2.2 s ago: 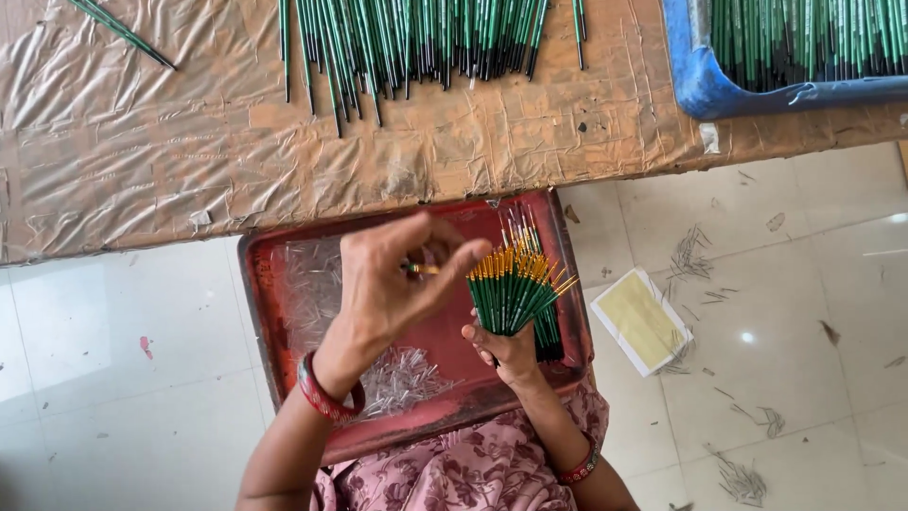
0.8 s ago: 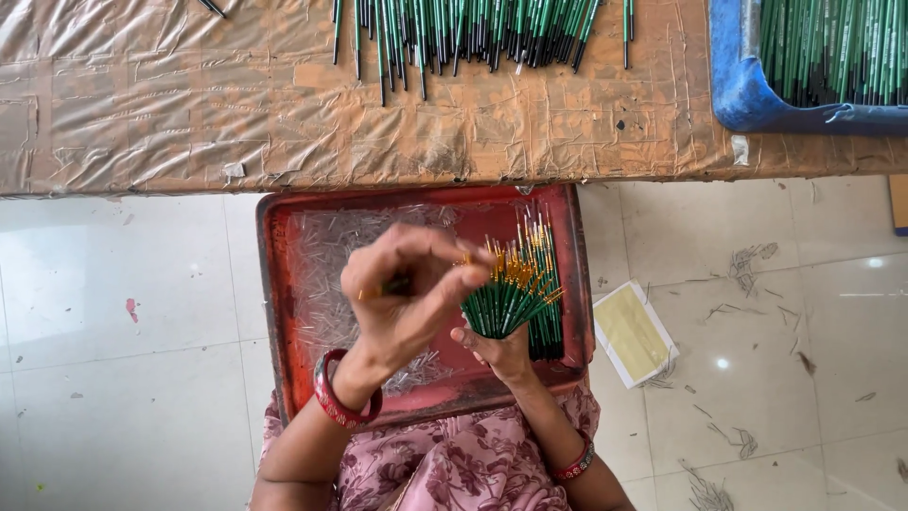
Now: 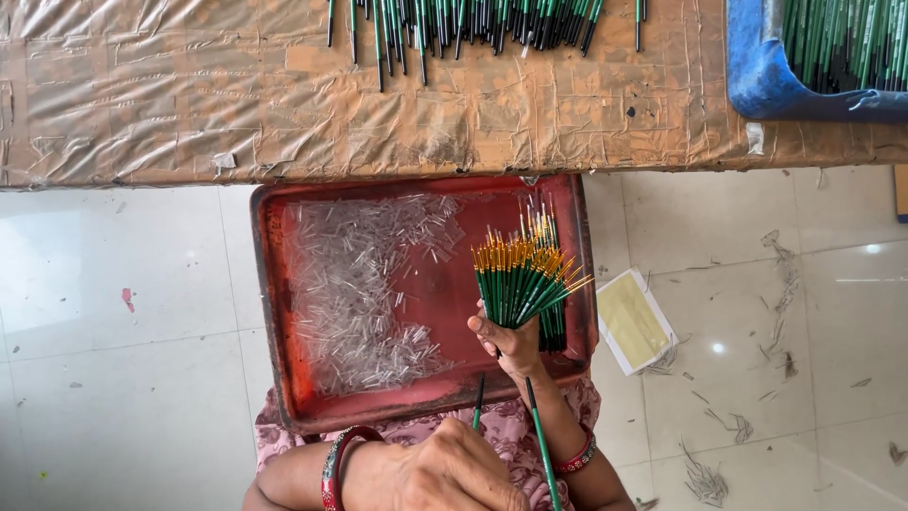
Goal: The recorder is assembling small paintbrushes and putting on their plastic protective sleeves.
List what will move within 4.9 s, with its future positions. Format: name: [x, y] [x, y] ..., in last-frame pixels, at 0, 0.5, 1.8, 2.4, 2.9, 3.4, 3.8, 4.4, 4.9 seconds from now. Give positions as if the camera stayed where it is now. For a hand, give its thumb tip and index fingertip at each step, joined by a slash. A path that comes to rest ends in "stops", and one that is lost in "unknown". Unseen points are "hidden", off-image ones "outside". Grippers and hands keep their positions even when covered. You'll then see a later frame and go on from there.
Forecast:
bunch of green paintbrushes: [516, 284] [517, 285] [505, 293] [498, 296] [499, 298] [531, 285] [539, 290] [558, 286] [549, 281]
green paintbrush: [475, 422] [476, 421] [452, 244] [448, 244] outside hidden hidden hidden hidden
left hand: outside outside [493, 284]/[480, 246] [483, 271]/[474, 252] outside unknown
right hand: [475, 319]/[483, 309] [474, 319]/[482, 307] [465, 324]/[469, 313] [459, 330]/[464, 315] [463, 332]/[467, 322] [488, 313]/[491, 309] [494, 314]/[502, 311] [508, 309]/[515, 303] [502, 299]/[501, 296]

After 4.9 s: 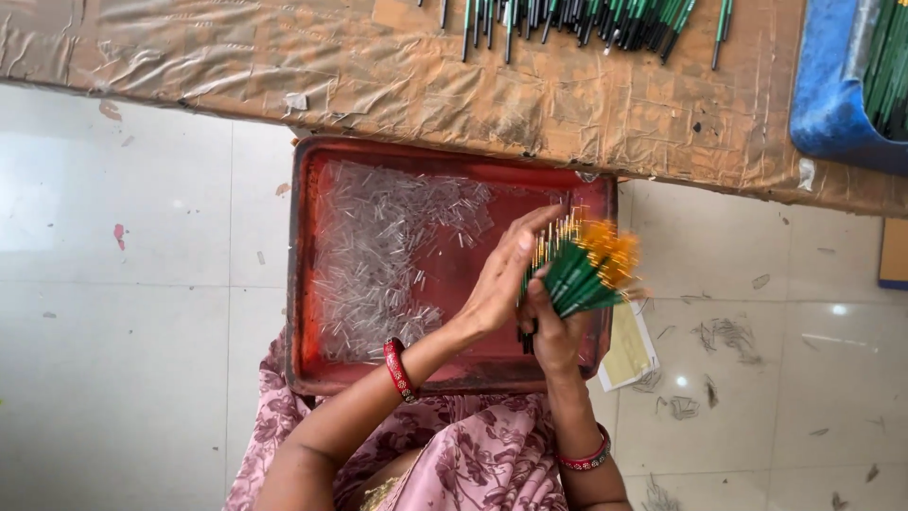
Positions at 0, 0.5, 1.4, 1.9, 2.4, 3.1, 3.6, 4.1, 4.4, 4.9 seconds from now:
bunch of green paintbrushes: [585, 274] [585, 319] [620, 291] [627, 288] [589, 303] [549, 288] [578, 288] [576, 296] [555, 297] [581, 282]
green paintbrush: hidden hidden hidden hidden hidden hidden [534, 271] [532, 278] [507, 248] hidden
left hand: [526, 241]/[556, 210] [528, 242]/[572, 264] [493, 218]/[492, 227] [458, 215]/[466, 216] [520, 226]/[531, 216] [513, 222]/[516, 212] [519, 224]/[529, 219] [523, 225]/[530, 227] [505, 195]/[497, 200] [461, 220]/[462, 225]
right hand: [534, 284]/[532, 281] [532, 285]/[545, 286] [577, 274]/[578, 275] [586, 283]/[577, 278] [535, 303]/[542, 299] [529, 287]/[531, 291] [537, 294]/[543, 285] [527, 301]/[536, 292] [524, 286]/[527, 290] [544, 278]/[542, 279]

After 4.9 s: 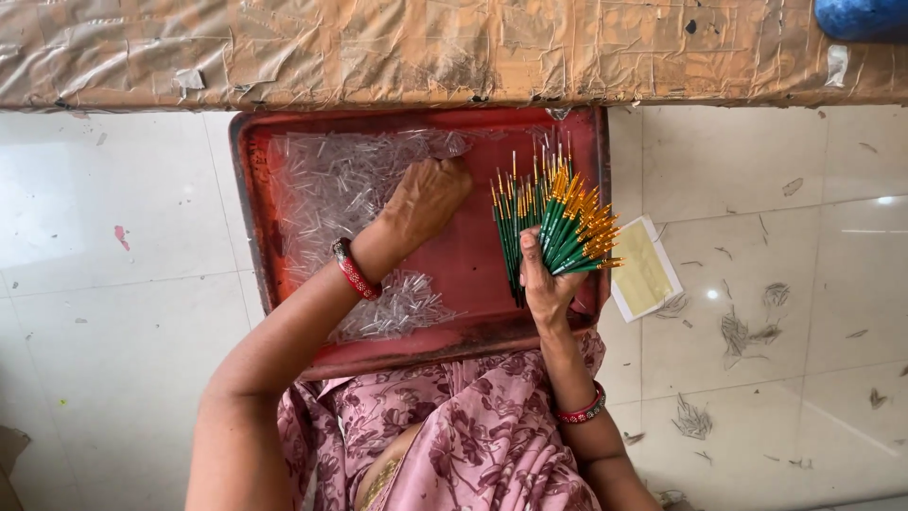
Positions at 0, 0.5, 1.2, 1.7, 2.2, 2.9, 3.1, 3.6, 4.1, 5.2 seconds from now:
bunch of green paintbrushes: [570, 237] [574, 229] [584, 233] [573, 256] [561, 240] [571, 254] [545, 254] [559, 238] [566, 257] [557, 225]
green paintbrush: hidden hidden hidden [517, 243] [488, 248] hidden hidden hidden hidden hidden
left hand: [439, 180]/[440, 186] [447, 189]/[467, 192] [483, 191]/[487, 175] [494, 177]/[513, 173] [477, 192]/[481, 165] [485, 179]/[502, 176] [487, 191]/[493, 184] [481, 205]/[496, 184] [473, 172]/[494, 168] [451, 180]/[438, 171]
right hand: [529, 236]/[529, 237] [533, 233]/[525, 238] [534, 242]/[529, 239] [517, 262]/[521, 256] [518, 240]/[523, 228] [513, 265]/[522, 253] [508, 254]/[514, 248] [515, 246]/[515, 241] [509, 269]/[519, 257] [511, 239]/[507, 240]

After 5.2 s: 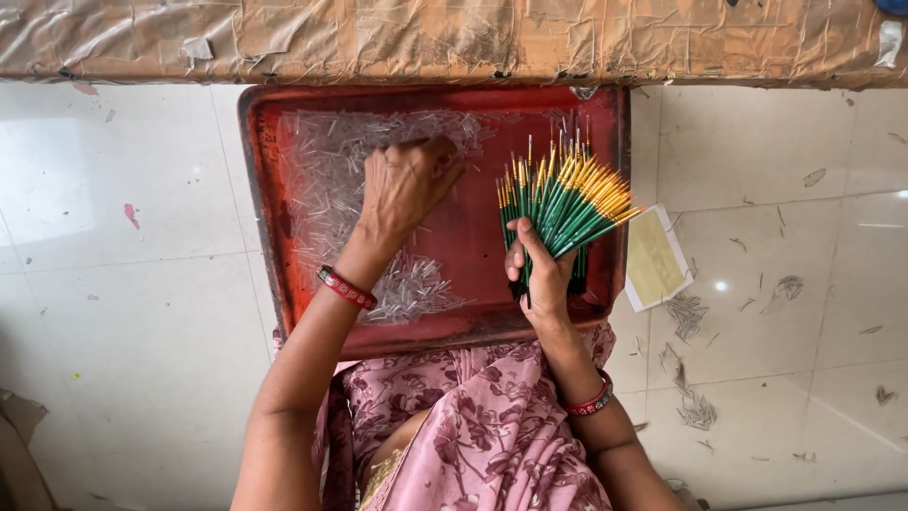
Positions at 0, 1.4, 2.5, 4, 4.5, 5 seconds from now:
bunch of green paintbrushes: [572, 213] [549, 222] [550, 226] [568, 245] [541, 245] [562, 238]
left hand: [463, 163]/[449, 152] [349, 227]/[354, 206] [370, 224]/[379, 225] [473, 171]/[494, 169] [484, 178]/[488, 170] [478, 173]/[498, 172]
right hand: [523, 226]/[519, 228] [506, 231]/[503, 234] [500, 235]/[496, 240] [511, 255]/[515, 248] [510, 244]/[510, 243] [514, 243]/[510, 239]

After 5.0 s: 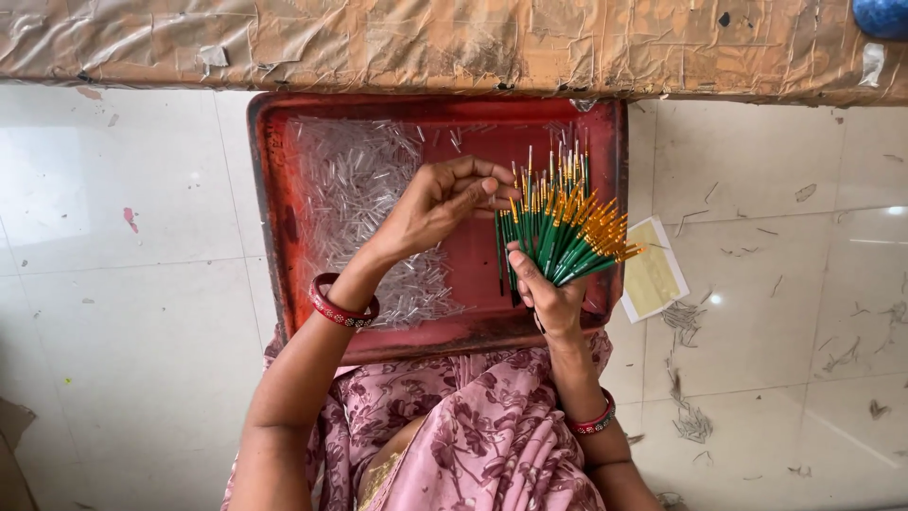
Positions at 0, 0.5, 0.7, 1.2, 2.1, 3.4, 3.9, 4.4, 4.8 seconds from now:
bunch of green paintbrushes: [567, 247] [562, 251] [538, 242] [574, 244] [572, 232] [573, 234] [564, 246] [563, 238] [564, 248]
green paintbrush: hidden [513, 236] [484, 233] hidden hidden hidden hidden hidden hidden
green paintbrush: hidden hidden hidden [514, 230] [473, 252] [473, 252] [473, 252] [473, 252] hidden
green paintbrush: hidden hidden hidden hidden hidden hidden [508, 235] [487, 252] [487, 252]
left hand: [488, 183]/[507, 182] [498, 189]/[508, 190] [479, 182]/[482, 158] [490, 191]/[504, 180] [474, 199]/[474, 187] [484, 195]/[494, 183] [481, 181]/[496, 182] [472, 200]/[469, 174] [480, 187]/[495, 178]
right hand: [521, 252]/[517, 248] [514, 252]/[517, 253] [512, 241]/[517, 245] [520, 253]/[515, 249] [525, 237]/[521, 226] [523, 244]/[519, 236] [511, 259]/[515, 249] [517, 241]/[517, 225] [515, 255]/[515, 246]

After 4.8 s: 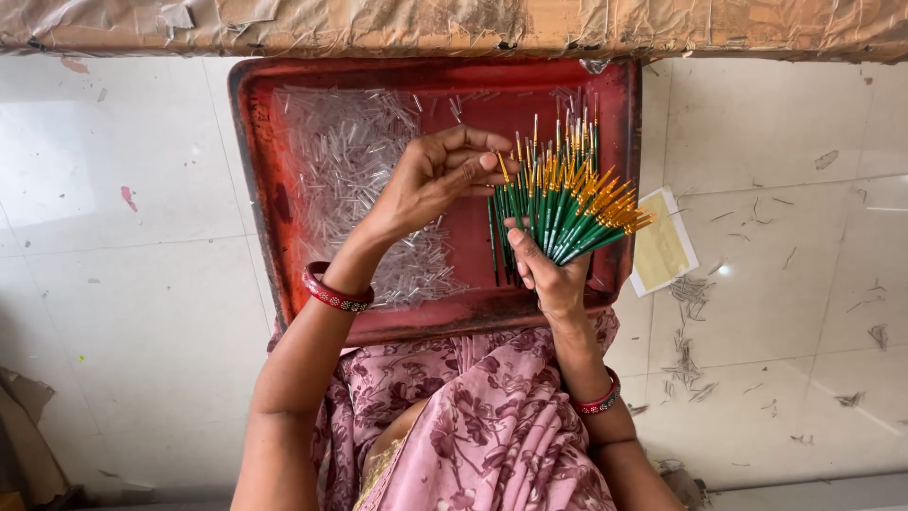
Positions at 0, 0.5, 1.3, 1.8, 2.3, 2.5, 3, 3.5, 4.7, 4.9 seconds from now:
bunch of green paintbrushes: [576, 224] [571, 232] [604, 204] [593, 200] [597, 202] [596, 204] [581, 233] [553, 226] [558, 229] [532, 220]
green paintbrush: hidden hidden hidden hidden hidden hidden hidden hidden [515, 209] [499, 201]
left hand: [485, 159]/[502, 148] [484, 154]/[496, 151] [431, 199]/[416, 173] [422, 185]/[425, 194] [412, 158]/[425, 158] [422, 163]/[430, 155] [481, 160]/[501, 156] [491, 165]/[501, 151] [504, 170]/[504, 160] [487, 157]/[486, 136]
right hand: [523, 232]/[524, 223] [517, 242]/[525, 232] [567, 198]/[576, 184] [544, 208]/[532, 197] [545, 211]/[542, 196] [540, 213]/[533, 201] [518, 238]/[524, 231] [520, 227]/[520, 232] [522, 228]/[524, 218] [520, 219]/[527, 208]

